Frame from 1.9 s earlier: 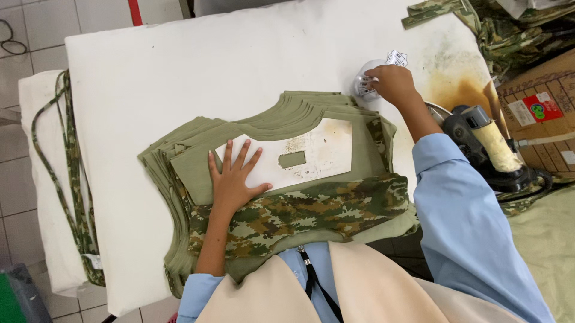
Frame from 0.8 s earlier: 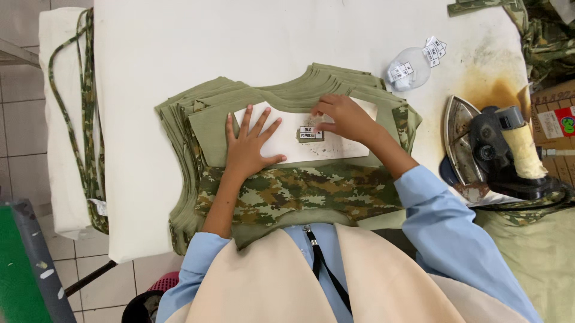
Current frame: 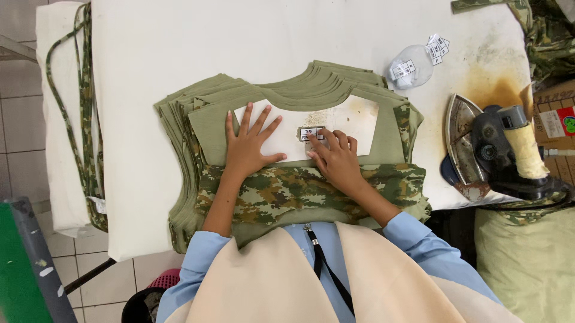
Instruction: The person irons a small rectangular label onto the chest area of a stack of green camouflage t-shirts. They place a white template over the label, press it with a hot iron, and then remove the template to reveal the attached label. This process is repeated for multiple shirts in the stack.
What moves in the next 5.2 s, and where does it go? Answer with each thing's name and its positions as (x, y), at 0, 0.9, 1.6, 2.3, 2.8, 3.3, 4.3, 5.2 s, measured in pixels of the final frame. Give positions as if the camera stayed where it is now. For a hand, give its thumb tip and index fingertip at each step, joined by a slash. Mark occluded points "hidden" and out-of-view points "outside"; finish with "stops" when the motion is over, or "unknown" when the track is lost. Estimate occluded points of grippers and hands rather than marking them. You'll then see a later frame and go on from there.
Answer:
white cardboard template with cutout: (305, 133) (305, 133) (305, 133) (305, 133) (309, 133) (236, 67) (200, 136) (200, 136)
black steam iron: (499, 150) (499, 150) (401, 130) (344, 134) (499, 148) (492, 152) (496, 145) (496, 145)
green camouflage t-shirt: (305, 193) (305, 193) (305, 193) (305, 193) (305, 193) (305, 193) (312, 192) (317, 197)
left hand: (288, 156)/(281, 118) (288, 156)/(282, 116) (287, 156)/(281, 115) (205, 151)/(208, 143) (248, 113)/(239, 112) (125, 45)/(133, 55) (338, 202)/(333, 200) (310, 192)/(322, 185)
right hand: (310, 152)/(309, 136) (474, 116)/(547, 100) (392, 130)/(414, 115) (327, 149)/(337, 123) (485, 122)/(504, 127) (494, 128)/(511, 128) (352, 209)/(356, 201) (357, 199)/(367, 190)

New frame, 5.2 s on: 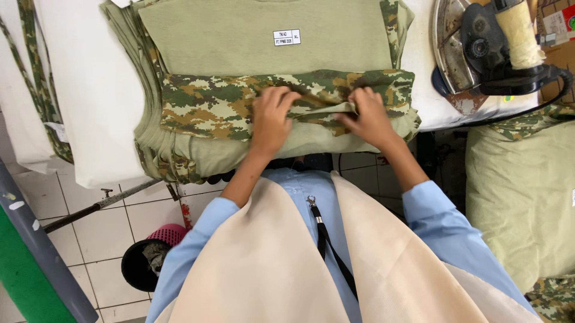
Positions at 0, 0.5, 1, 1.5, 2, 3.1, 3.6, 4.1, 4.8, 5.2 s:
white cardboard template with cutout: (121, 2) (121, 2) (121, 2) outside outside (284, 36) (289, 42) stops
green camouflage t-shirt: (292, 103) (289, 32) (280, 26) (285, 31) stops
left hand: (288, 108)/(299, 98) (168, 24)/(165, 22) (255, 44)/(241, 9) outside outside (262, 73)/(234, 9) (261, 81)/(240, 11) (263, 56)/(253, 15) stops
right hand: (340, 118)/(350, 107) (410, 5)/(416, 8) (306, 35)/outside (318, 43)/(313, 34) outside (319, 36)/(331, 7) (319, 36)/(331, 9) outside outside outside

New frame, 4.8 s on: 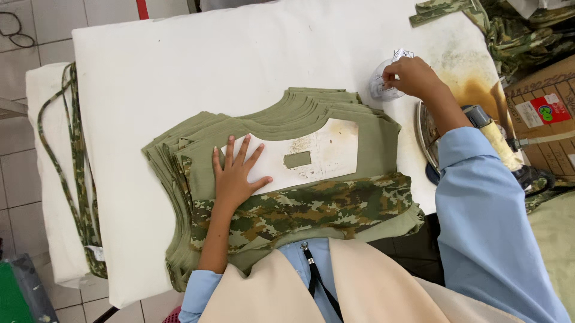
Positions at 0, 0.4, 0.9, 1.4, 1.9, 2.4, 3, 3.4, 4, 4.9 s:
black steam iron: (485, 144) (485, 144) (485, 144) (485, 144) (485, 144) (485, 144) (485, 144) (454, 148) (320, 158) (476, 150)
small white printed label: (385, 84) (389, 74) (300, 159) stops
left hand: (272, 178)/(262, 145) (272, 179)/(262, 145) (273, 178)/(262, 145) (272, 179)/(262, 146) (272, 179)/(261, 146) (272, 178)/(261, 146) (271, 178)/(261, 145) (272, 179)/(261, 145) (192, 190)/(192, 174) (228, 145)/(225, 149)
right hand: (387, 85)/(389, 83) (394, 74)/(393, 71) (298, 158)/(299, 153) (302, 173)/(299, 164) (302, 175)/(298, 162) (302, 175)/(298, 162) (476, 106)/(511, 103) (439, 128)/(455, 117) (304, 174)/(306, 147) (471, 117)/(489, 122)

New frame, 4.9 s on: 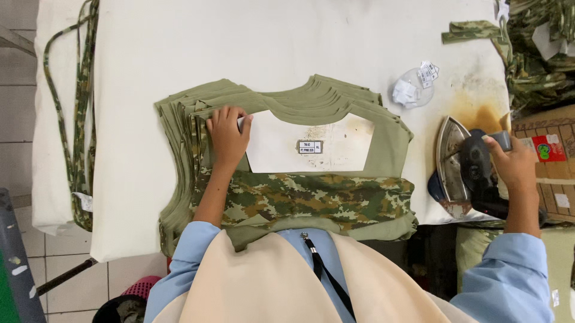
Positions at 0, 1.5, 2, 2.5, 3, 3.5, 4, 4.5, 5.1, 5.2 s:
white cardboard template with cutout: (307, 145) (210, 61) stops
green camouflage t-shirt: (307, 197) (311, 197) (308, 138) (304, 138) stops
left hand: (250, 116)/(245, 119) (218, 194)/(224, 186) (216, 100)/(210, 90) (254, 130)/(261, 110) (254, 123)/(264, 105) (256, 118)/(260, 111) (254, 119)/(256, 110) (255, 122)/(259, 108) (260, 125)/(263, 117) (256, 114)/(256, 113)
right hand: (487, 138)/(500, 147) (408, 199)/(404, 192) (397, 120)/(411, 107) (355, 121)/(358, 101) (356, 125)/(355, 112) stops

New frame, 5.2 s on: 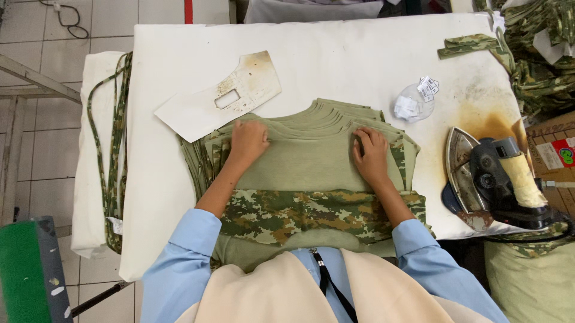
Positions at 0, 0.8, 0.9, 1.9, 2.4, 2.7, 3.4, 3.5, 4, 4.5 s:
white cardboard template with cutout: (223, 98) (223, 98) (223, 98) (310, 164) stops
left hand: (263, 141)/(263, 140) (218, 121)/(196, 109) (217, 100)/(208, 95) (306, 171)/(304, 145) (283, 195)/(269, 145) (282, 194)/(269, 144) (285, 188)/(276, 144) (285, 187)/(275, 144) (286, 185)/(288, 150) (294, 179)/(285, 144)
right hand: (358, 142)/(355, 133) (391, 137)/(394, 127) (373, 145)/(371, 140) (335, 161)/(348, 137) (334, 163)/(348, 139) (334, 163)/(348, 139) (335, 162)/(348, 138) (335, 163)/(348, 138) (334, 162)/(347, 139) (412, 103)/(413, 98)

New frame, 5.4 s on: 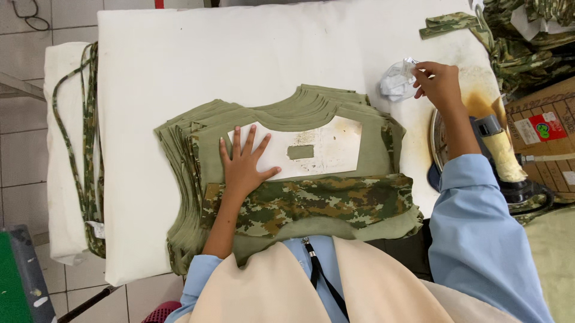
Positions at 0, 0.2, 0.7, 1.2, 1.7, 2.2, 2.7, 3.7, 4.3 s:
black steam iron: (490, 157) (490, 157) (490, 157) (490, 157) (490, 157) (490, 157) (490, 157) (475, 155) (329, 148)
small white printed label: (411, 66) (410, 66) (321, 128) (296, 146) (298, 152) (299, 153) (298, 153) (301, 153) hidden
left hand: (281, 169)/(268, 134) (280, 169)/(269, 135) (280, 167)/(269, 134) (280, 168)/(269, 135) (280, 168)/(269, 135) (280, 169)/(268, 136) (279, 169)/(269, 135) (281, 169)/(268, 135) (217, 171)/(216, 149)
right hand: (414, 72)/(412, 72) (409, 77)/(410, 73) (312, 128)/(315, 112) (300, 139)/(300, 131) (302, 167)/(298, 153) (302, 170)/(298, 155) (302, 169)/(299, 154) (468, 132)/(492, 153) (315, 160)/(331, 138)

